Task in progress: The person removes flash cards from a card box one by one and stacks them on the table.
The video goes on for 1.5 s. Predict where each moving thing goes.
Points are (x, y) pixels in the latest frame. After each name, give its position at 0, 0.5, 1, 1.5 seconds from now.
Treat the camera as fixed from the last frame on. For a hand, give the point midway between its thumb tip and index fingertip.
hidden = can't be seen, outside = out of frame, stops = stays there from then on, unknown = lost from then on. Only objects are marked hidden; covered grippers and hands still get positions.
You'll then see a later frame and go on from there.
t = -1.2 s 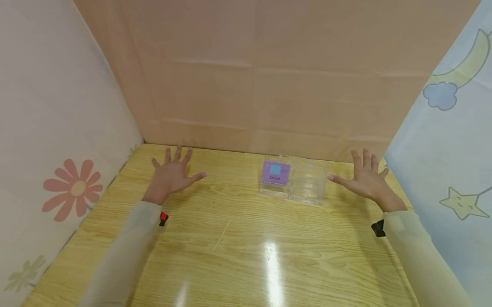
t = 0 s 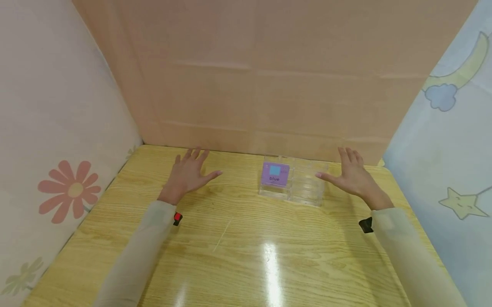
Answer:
left hand: (217, 161) (225, 161) (235, 163) (241, 165)
right hand: (335, 160) (331, 157) (325, 158) (318, 161)

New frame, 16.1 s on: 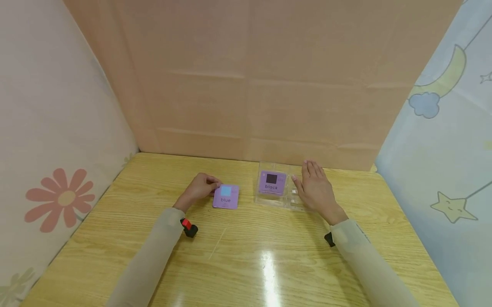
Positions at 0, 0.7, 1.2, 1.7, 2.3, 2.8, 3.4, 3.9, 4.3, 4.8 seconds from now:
left hand: (222, 186) (222, 187) (221, 187) (221, 186) (222, 181) (227, 177) (231, 175) (237, 174) (244, 172) (256, 173)

